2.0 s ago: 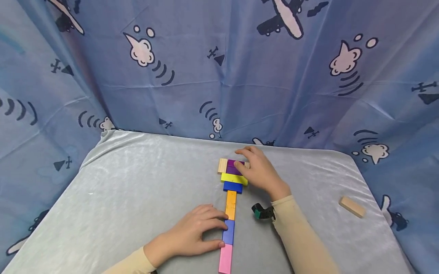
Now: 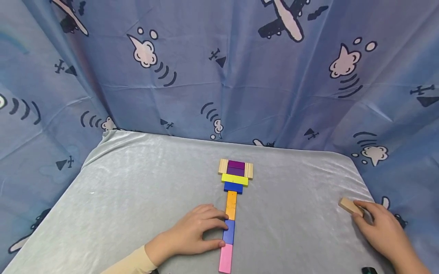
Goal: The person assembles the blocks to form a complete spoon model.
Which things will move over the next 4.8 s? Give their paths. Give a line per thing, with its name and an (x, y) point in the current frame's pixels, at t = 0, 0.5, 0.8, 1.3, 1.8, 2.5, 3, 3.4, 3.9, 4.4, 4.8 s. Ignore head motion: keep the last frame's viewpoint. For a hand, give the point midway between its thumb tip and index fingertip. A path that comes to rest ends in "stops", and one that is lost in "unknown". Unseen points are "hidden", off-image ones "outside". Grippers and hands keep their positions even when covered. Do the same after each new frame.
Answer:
plain wooden block: (352, 208) (352, 207) (352, 207) (352, 207) (350, 206) (326, 187) (298, 177) (278, 168) (256, 160) (243, 156) (238, 156)
right hand: (361, 204) (363, 208) (363, 207) (363, 207) (358, 204) (334, 187) (308, 178) (287, 168) (266, 160) (253, 154) (247, 155)

